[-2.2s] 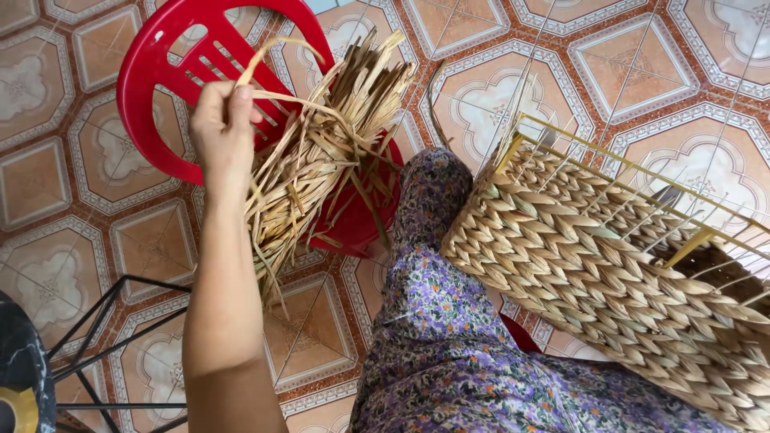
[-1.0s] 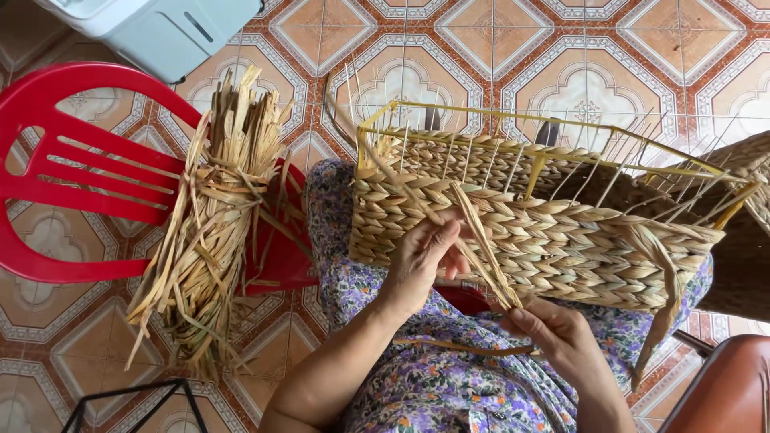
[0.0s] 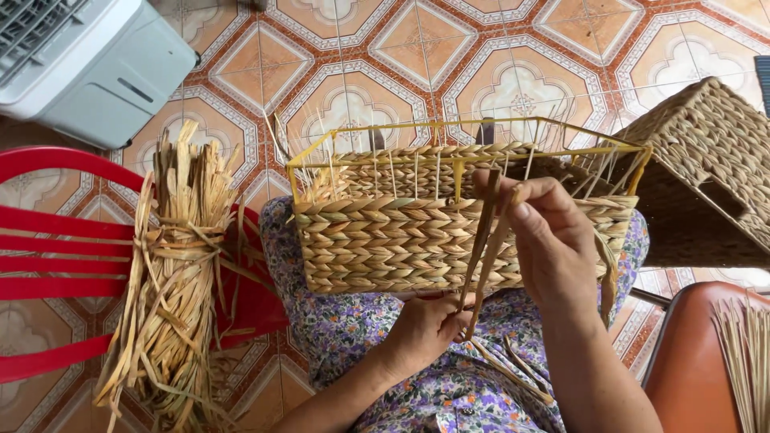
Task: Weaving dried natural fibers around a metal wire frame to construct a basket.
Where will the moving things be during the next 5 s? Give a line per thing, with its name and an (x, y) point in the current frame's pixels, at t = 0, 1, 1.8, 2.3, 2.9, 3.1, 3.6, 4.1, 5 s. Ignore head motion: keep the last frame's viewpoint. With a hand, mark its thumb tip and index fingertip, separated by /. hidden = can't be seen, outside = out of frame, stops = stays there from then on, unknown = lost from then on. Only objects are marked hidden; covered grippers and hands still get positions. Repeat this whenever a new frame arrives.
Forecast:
partly woven basket with yellow wire frame: (457, 214) (452, 215) (446, 206) (441, 206) (438, 208) (440, 207) (437, 209) (435, 203) (430, 212)
long dried fiber strand: (484, 247) hidden (695, 232) (602, 216) (672, 148) (613, 215) (651, 217) (671, 209) (677, 188)
left hand: (472, 316)/(478, 302) (546, 228)/(550, 211) (551, 221)/(558, 213) (557, 190)/(554, 180) (553, 193)/(547, 193) (559, 193)/(558, 186) (580, 209)/(595, 194) (581, 195)/(574, 176) (576, 194)/(582, 182)
right hand: (520, 206)/(514, 199) (735, 264)/(737, 241) (569, 212)/(568, 189) (580, 246)/(603, 234) (604, 198)/(601, 183) (599, 193)/(606, 184) (640, 219)/(652, 205) (575, 243)/(602, 219) (636, 179)/(632, 178)

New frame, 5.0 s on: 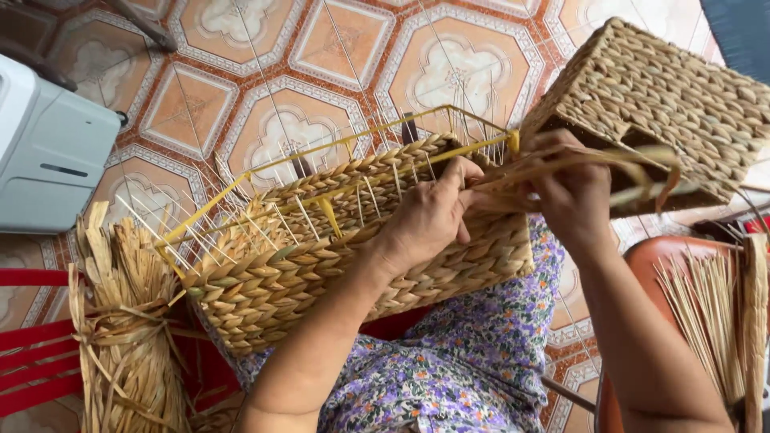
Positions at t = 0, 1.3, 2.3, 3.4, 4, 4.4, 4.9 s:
long dried fiber strand: (565, 162) (535, 224) (521, 198) (502, 148) (490, 138) (491, 136) (488, 131)
left hand: (475, 190)/(478, 177) (498, 172)/(498, 171) (507, 191)/(508, 192) (511, 185)/(490, 180) (499, 173)/(486, 171) (501, 173)/(492, 179) (498, 171)/(492, 181)
right hand: (526, 161)/(522, 161) (550, 265)/(545, 231) (526, 187)/(534, 191) (518, 176)/(512, 163) (516, 159)/(506, 144) (524, 156)/(511, 147) (532, 154)/(520, 142)

